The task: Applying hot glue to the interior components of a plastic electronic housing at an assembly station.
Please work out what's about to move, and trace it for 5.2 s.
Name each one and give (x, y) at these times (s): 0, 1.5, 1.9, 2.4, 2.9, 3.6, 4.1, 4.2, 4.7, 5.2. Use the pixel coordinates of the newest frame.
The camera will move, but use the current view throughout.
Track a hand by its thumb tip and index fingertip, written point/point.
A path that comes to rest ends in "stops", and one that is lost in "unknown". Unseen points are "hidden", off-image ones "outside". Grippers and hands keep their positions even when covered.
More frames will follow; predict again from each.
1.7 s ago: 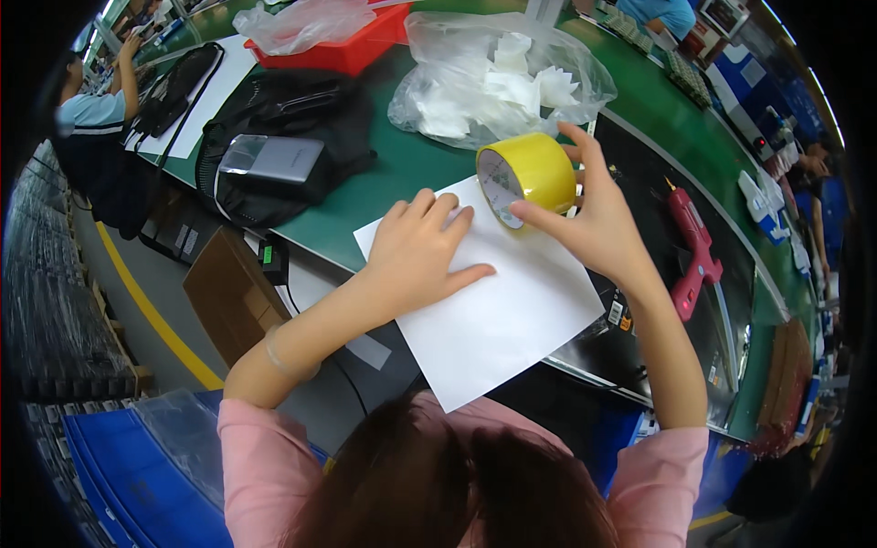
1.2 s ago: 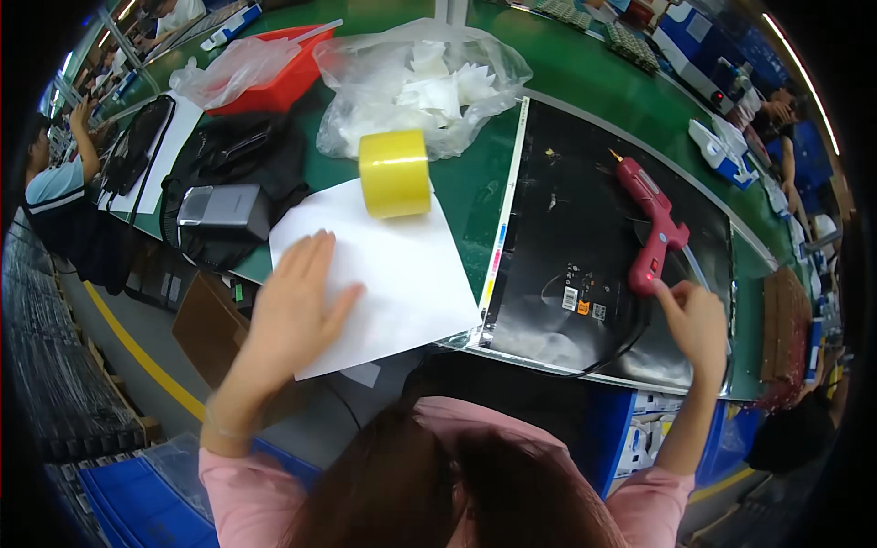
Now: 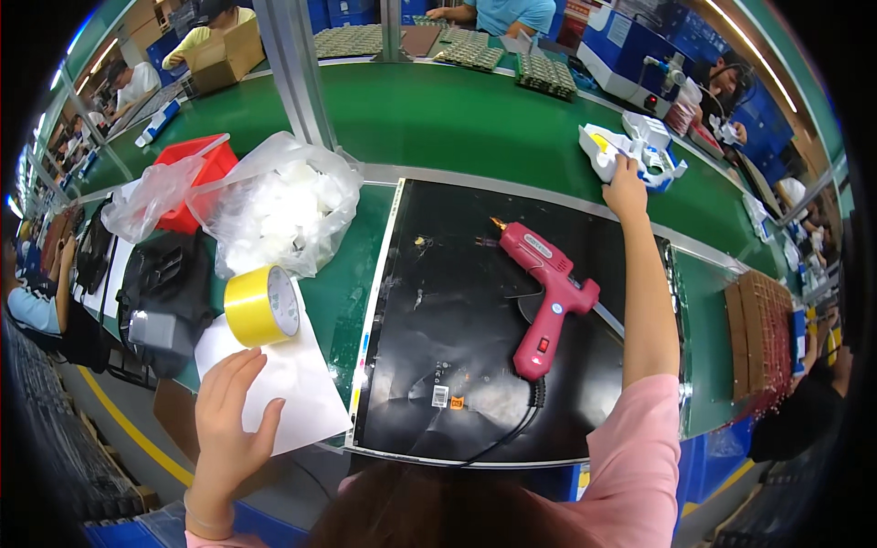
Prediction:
pink hot glue gun: (555, 284) (568, 278) (668, 290) (719, 389) (707, 446) (641, 482) (640, 484) stops
white and blue plastic housing: (628, 156) (413, 350) (478, 343) (550, 342) (538, 346) stops
left hand: (275, 405)/(260, 363) (353, 398)/(351, 402) (417, 383)/(430, 377) (535, 426)/(567, 382) (546, 422)/(555, 412) (546, 427)/(535, 436) (546, 429)/(540, 434) (546, 429)/(540, 434) (548, 426)/(538, 436) (546, 413)/(561, 402)
right hand: (613, 185)/(622, 156) (526, 298)/(553, 295) (621, 298)/(622, 282) (688, 428)/(687, 364) (662, 489)/(670, 452) (605, 534)/(616, 519) (603, 535)/(618, 499) (599, 536)/(616, 501) (601, 527)/(620, 501) (601, 536)/(615, 507)

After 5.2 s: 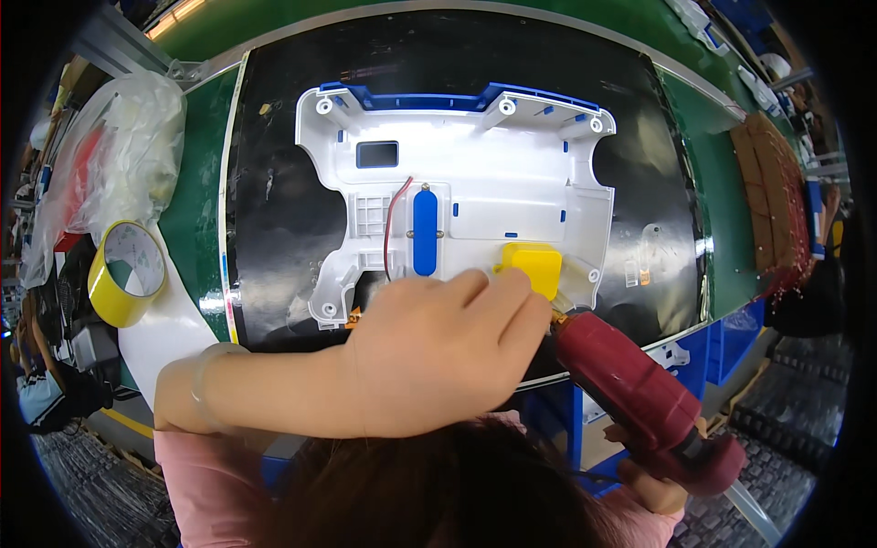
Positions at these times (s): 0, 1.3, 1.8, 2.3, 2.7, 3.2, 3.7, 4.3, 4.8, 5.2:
pink hot glue gun: (658, 414) (659, 413) (671, 404) (677, 383) (678, 358) (789, 268) hidden outside outside outside
white and blue plastic housing: (459, 205) (459, 205) (459, 205) (459, 205) (459, 205) (459, 205) (476, 211) (651, 396) (605, 435) (668, 463)
left hand: (497, 321)/(518, 301) (489, 320)/(505, 308) (470, 305)/(500, 279) (422, 234)/(432, 209) (417, 202)/(422, 177) (532, 379)/(518, 343) unknown
right hand: (613, 474)/(629, 437) (606, 477)/(627, 441) (618, 479)/(640, 422) (645, 460)/(644, 398) (685, 419)/(646, 385) (815, 355)/(759, 266) (558, 138)/(557, 110) (644, 428)/(659, 419) (590, 455)/(588, 457) (633, 424)/(626, 447)

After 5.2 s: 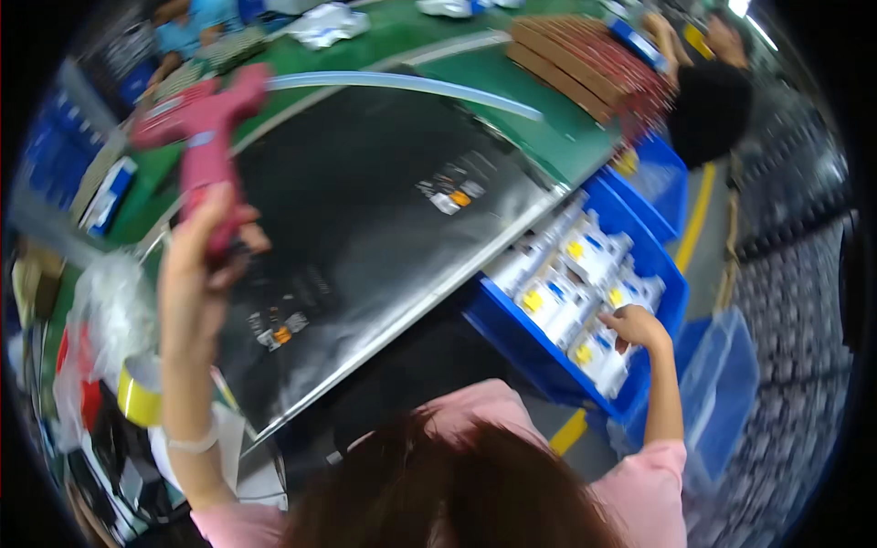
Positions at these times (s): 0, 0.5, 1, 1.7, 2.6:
pink hot glue gun: (203, 130) (318, 113) (290, 165) (270, 171) (281, 196)
left hand: (214, 186)/(244, 212) (345, 183)/(356, 203) (326, 207)/(337, 226) (297, 208)/(291, 254) (292, 273)/(277, 297)
right hand: (600, 316)/(617, 339) (329, 120)/(294, 148) (298, 186)/(291, 197) (266, 188)/(291, 208) (399, 43)/(408, 17)

